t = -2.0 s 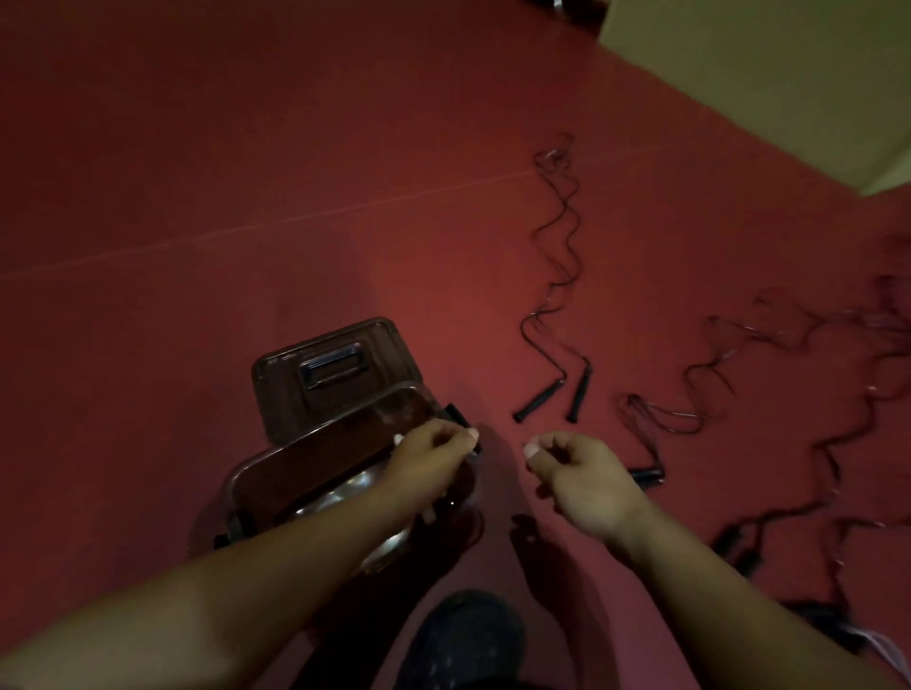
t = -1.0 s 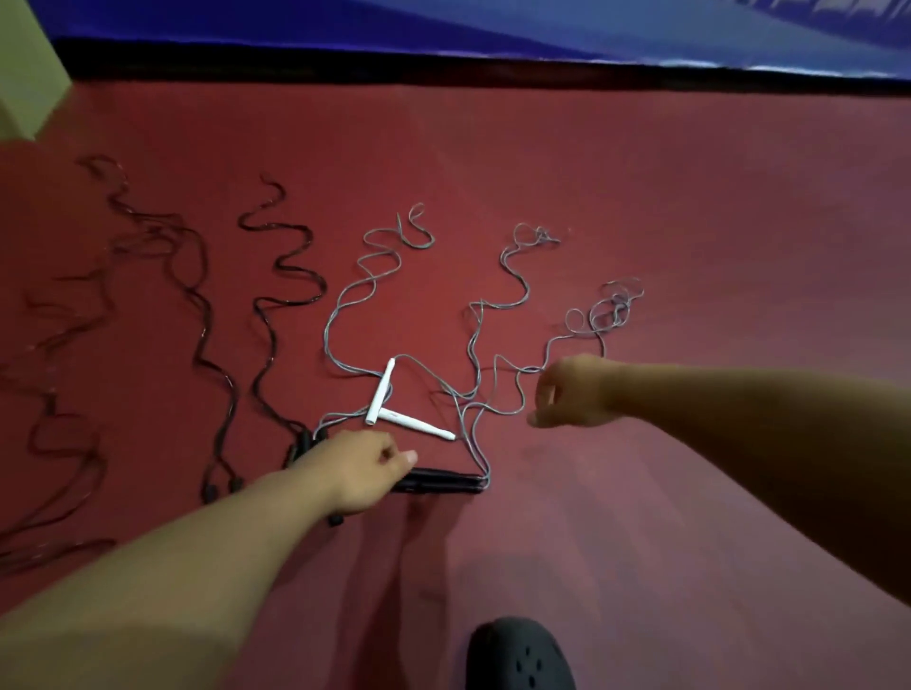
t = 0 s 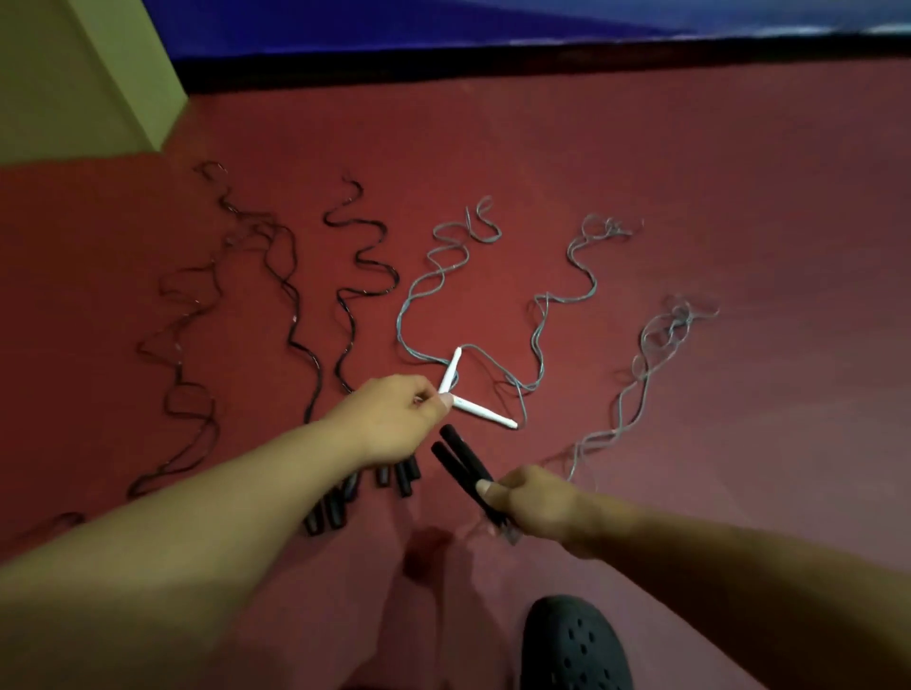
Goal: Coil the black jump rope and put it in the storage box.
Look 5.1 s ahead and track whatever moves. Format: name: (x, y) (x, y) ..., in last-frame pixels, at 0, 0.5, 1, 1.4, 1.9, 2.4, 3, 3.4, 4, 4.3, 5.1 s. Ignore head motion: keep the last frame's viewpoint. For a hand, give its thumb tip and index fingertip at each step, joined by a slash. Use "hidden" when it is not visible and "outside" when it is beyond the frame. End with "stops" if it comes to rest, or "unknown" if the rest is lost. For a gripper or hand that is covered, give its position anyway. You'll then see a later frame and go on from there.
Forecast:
jump rope with black handles and gray cord: (470, 472) (286, 313) (79, 326) outside (137, 332) (197, 391) (138, 398) (135, 396) (155, 417) (227, 484) (115, 357)
left hand: (450, 396)/(437, 420) (261, 266)/(337, 339) (107, 289)/(154, 321) outside (185, 357)/(192, 331) (232, 410)/(227, 431) (166, 395)/(152, 442) (153, 407)/(156, 426) (152, 414)/(148, 455) (201, 502)/(251, 520) (69, 365)/(126, 388)
right hand: (477, 483)/(493, 530) (273, 379)/(245, 411) (150, 450)/(147, 448) (224, 392)/(264, 394) (248, 280)/(252, 298) (169, 258)/(222, 305) (250, 357)/(225, 322) (264, 353)/(353, 371) (275, 286)/(236, 305) (218, 310)/(209, 325) (190, 393)/(156, 385)

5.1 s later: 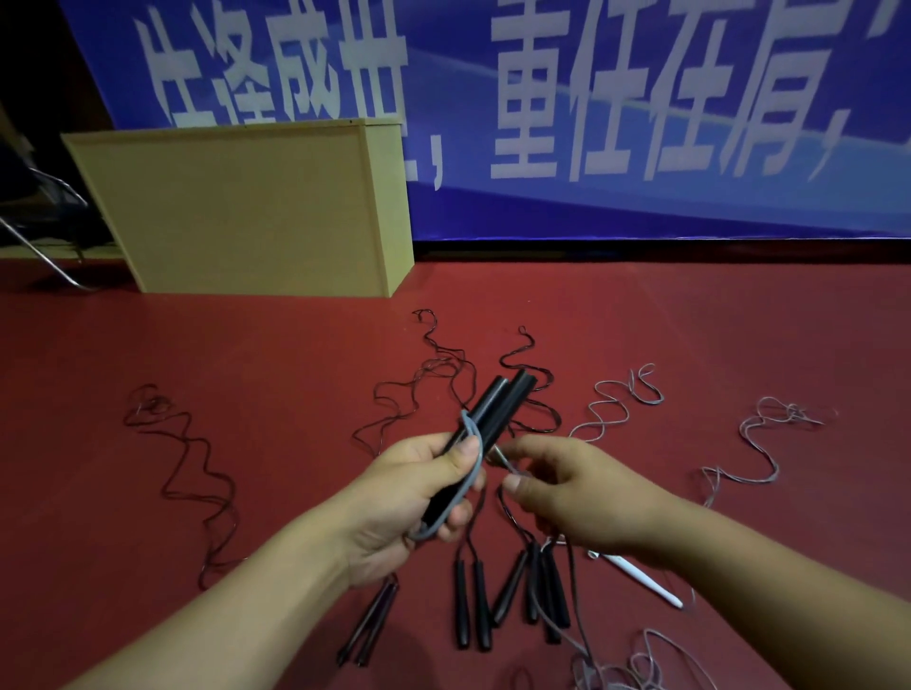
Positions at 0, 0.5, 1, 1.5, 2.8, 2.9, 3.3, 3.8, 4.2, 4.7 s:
jump rope with black handles and gray cord: (471, 442) (448, 432) (421, 434) (481, 484) (520, 504) (521, 516) (539, 521) (450, 427) (444, 436) (508, 497)
left hand: (485, 444)/(489, 462) (459, 430)/(461, 454) (431, 435)/(430, 452) (482, 492)/(470, 512) (523, 521)/(517, 541) (526, 534)/(516, 553) (537, 545)/(536, 554) (460, 435)/(467, 460) (447, 449)/(450, 465) (504, 516)/(485, 528)
right hand: (499, 475)/(481, 465) (501, 493)/(485, 488) (502, 492)/(505, 480) (508, 461)/(517, 480) (516, 439)/(531, 453) (522, 457)/(537, 471) (536, 483)/(548, 475) (507, 477)/(486, 461) (501, 484)/(507, 496) (519, 453)/(521, 447)

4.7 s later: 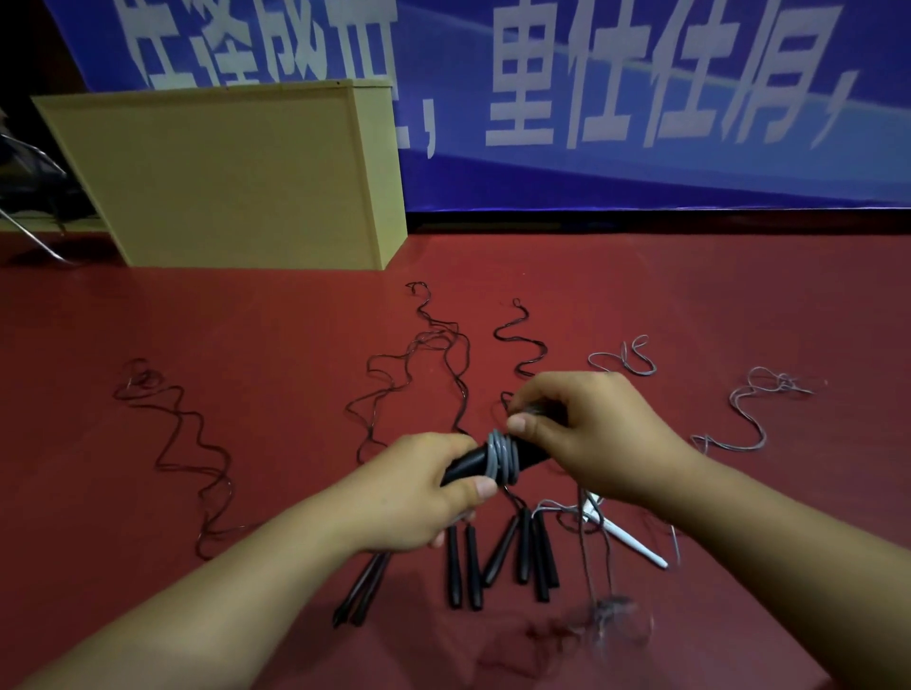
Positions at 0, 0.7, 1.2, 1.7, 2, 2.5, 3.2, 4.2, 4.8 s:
jump rope with black handles and gray cord: (494, 461) (515, 477) (435, 387) (428, 407) (460, 448) (502, 478) (508, 472) (438, 409) (457, 425)
left hand: (491, 479)/(471, 491) (519, 499)/(511, 503) (444, 394)/(462, 413) (430, 421)/(435, 443) (458, 462)/(448, 484) (505, 494)/(489, 511) (508, 486)/(516, 508) (437, 421)/(444, 431) (456, 436)/(452, 454)
right hand: (505, 417)/(508, 412) (505, 413)/(540, 424) (487, 423)/(485, 442) (477, 439)/(500, 454) (489, 418)/(504, 436) (509, 426)/(525, 406) (508, 407)/(530, 442) (503, 433)/(509, 452) (493, 445)/(529, 468)

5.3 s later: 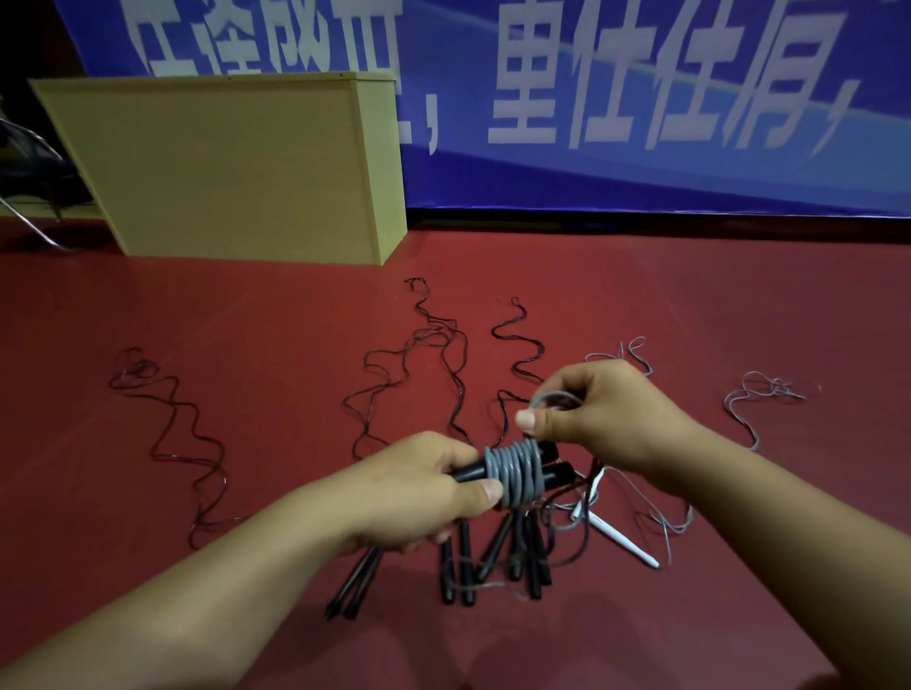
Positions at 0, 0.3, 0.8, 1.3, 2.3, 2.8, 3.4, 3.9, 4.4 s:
jump rope with black handles and gray cord: (505, 475) (531, 471) (473, 389) (446, 380) (475, 418) (505, 469) (531, 473) (529, 422) (468, 385)
left hand: (497, 480)/(491, 500) (528, 475)/(538, 499) (487, 415)/(505, 416) (440, 407)/(443, 416) (469, 439)/(467, 459) (487, 492)/(492, 499) (523, 498)/(511, 512) (534, 449)/(535, 466) (459, 406)/(448, 432)
right hand: (511, 419)/(532, 419) (518, 404)/(530, 417) (516, 363)/(499, 414) (516, 400)/(523, 418) (515, 400)/(519, 413) (508, 416)/(522, 414) (541, 392)/(547, 379) (504, 426)/(504, 428) (472, 451)/(460, 456)

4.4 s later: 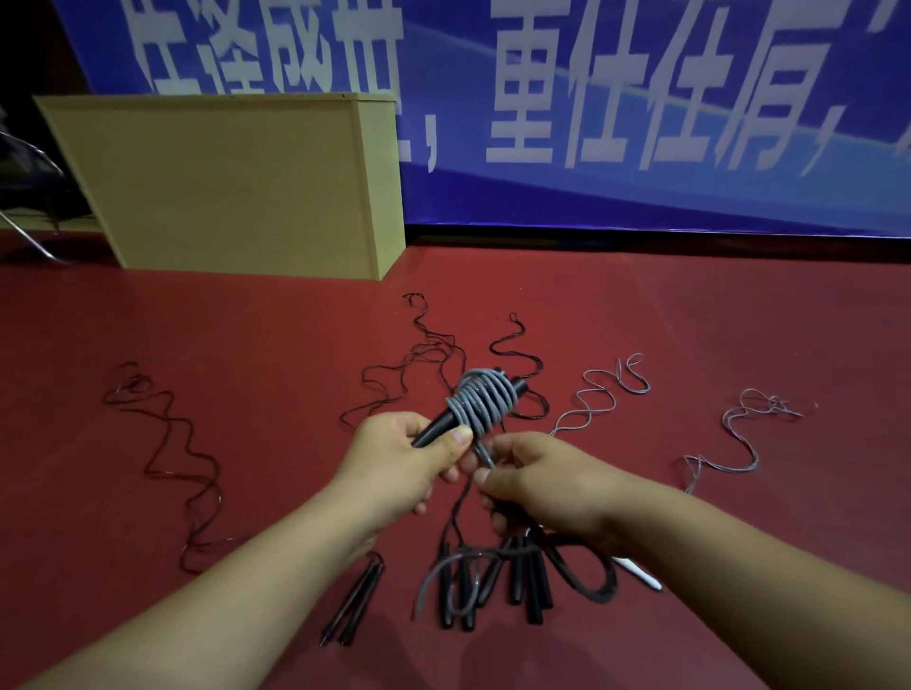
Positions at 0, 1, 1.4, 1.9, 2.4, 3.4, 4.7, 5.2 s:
jump rope with black handles and gray cord: (473, 407) (503, 509) (555, 529) (536, 413) (470, 395) (504, 456) (578, 517) (511, 405)
left hand: (464, 428)/(453, 455) (486, 522)/(489, 498) (527, 544)/(522, 550) (517, 431)/(525, 471) (457, 414)/(451, 443) (490, 473)/(463, 486) (549, 537)/(535, 530) (501, 426)/(483, 446)
right hand: (476, 475)/(464, 480) (509, 455)/(475, 446) (535, 480)/(537, 467) (523, 460)/(527, 478) (498, 465)/(509, 501) (514, 488)/(533, 500) (545, 434)/(559, 500) (511, 453)/(497, 477)

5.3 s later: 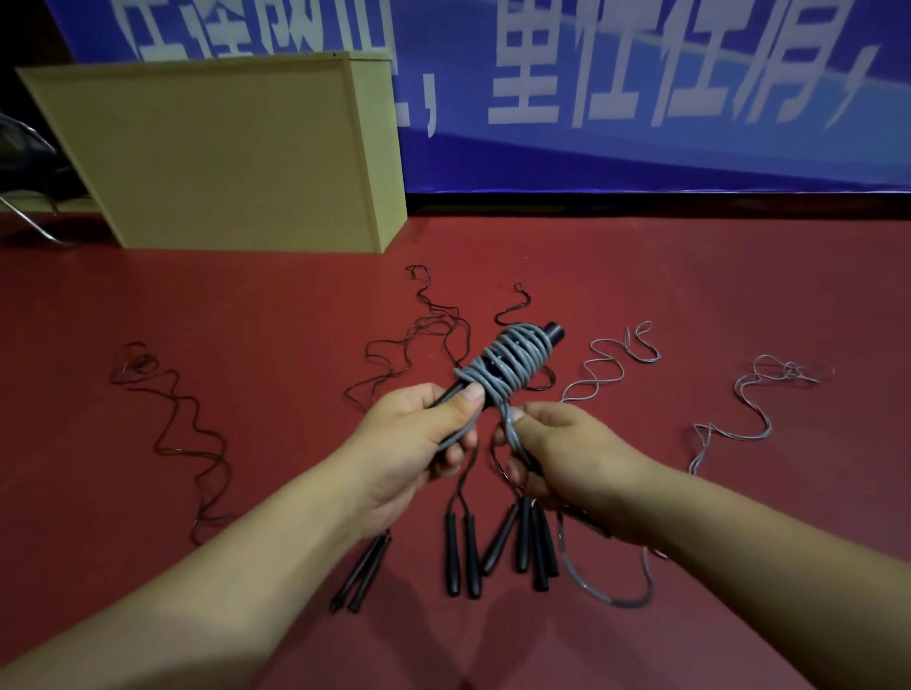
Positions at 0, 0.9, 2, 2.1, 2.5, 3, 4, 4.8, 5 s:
jump rope with black handles and gray cord: (495, 370) (452, 368) (534, 483) (542, 482) (574, 469) (509, 378) (413, 351) (502, 354) (507, 349)
left hand: (481, 392)/(468, 415) (437, 390)/(427, 405) (506, 476)/(499, 476) (509, 477)/(504, 478) (528, 480)/(520, 477) (479, 393)/(486, 414) (394, 372)/(400, 381) (473, 378)/(483, 394) (477, 375)/(481, 392)
right hand: (505, 408)/(496, 440) (466, 473)/(479, 482) (513, 422)/(544, 419) (513, 421)/(557, 417) (530, 432)/(551, 439) (482, 447)/(496, 448) (540, 460)/(545, 478) (516, 426)/(522, 419) (511, 417)/(523, 461)

